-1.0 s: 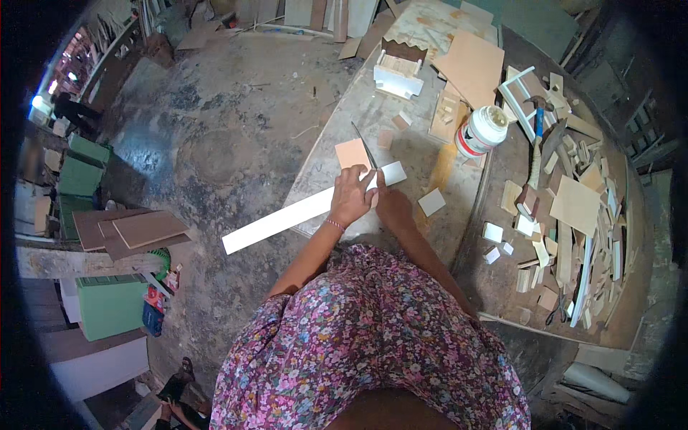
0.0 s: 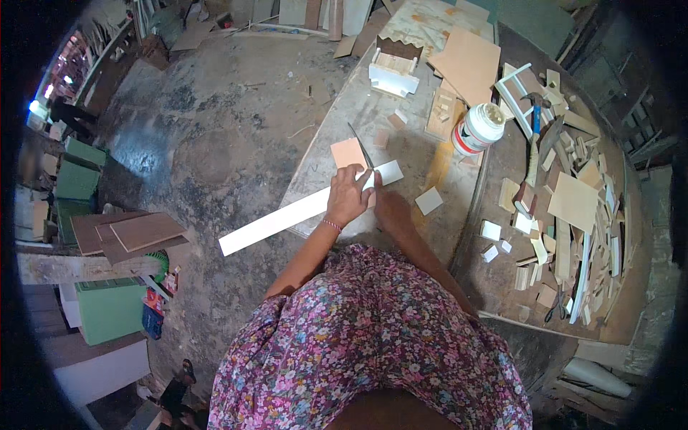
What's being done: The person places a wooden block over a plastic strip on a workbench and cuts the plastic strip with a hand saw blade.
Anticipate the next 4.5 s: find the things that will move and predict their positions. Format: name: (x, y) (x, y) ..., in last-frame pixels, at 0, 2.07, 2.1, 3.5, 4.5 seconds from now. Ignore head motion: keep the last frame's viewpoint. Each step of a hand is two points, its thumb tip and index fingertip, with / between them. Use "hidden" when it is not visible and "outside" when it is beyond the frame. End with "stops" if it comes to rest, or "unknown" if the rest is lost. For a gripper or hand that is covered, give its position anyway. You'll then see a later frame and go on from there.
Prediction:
left hand: (372, 191)/(370, 172) (372, 190)/(369, 171) (372, 191)/(369, 171) (371, 166)/(362, 171) (371, 163)/(363, 175)
right hand: (380, 202)/(381, 172) (377, 198)/(379, 173) (377, 198)/(379, 171) (386, 201)/(393, 192) (384, 207)/(387, 178)

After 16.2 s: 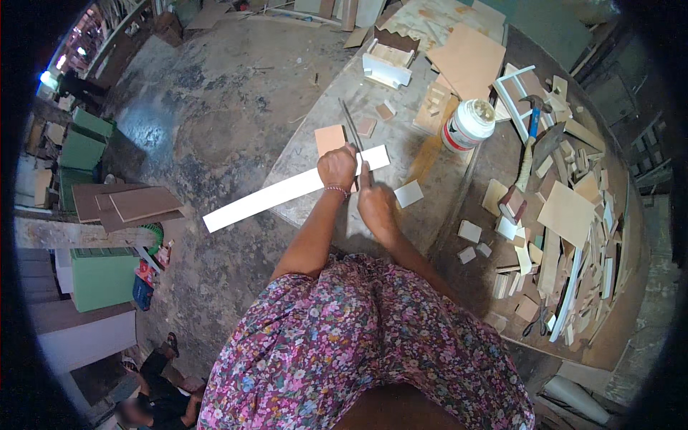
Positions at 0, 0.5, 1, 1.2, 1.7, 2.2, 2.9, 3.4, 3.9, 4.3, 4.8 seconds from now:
right hand: (366, 187)/(371, 160) (367, 183)/(370, 158) (367, 184)/(372, 157) (371, 191)/(373, 164) (369, 189)/(372, 163) (371, 191)/(374, 165) (367, 177)/(371, 152) stops

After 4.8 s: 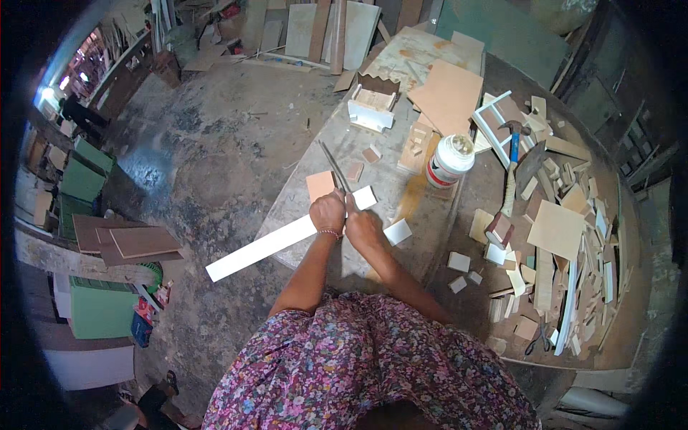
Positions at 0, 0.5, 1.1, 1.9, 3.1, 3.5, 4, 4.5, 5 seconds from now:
right hand: (352, 219)/(356, 198) (350, 217)/(353, 193) (351, 219)/(354, 200) (350, 217)/(353, 195) (351, 223)/(355, 202) (349, 211)/(354, 192) (348, 215)/(359, 204) (356, 218)/(363, 220) (353, 221)/(359, 222)

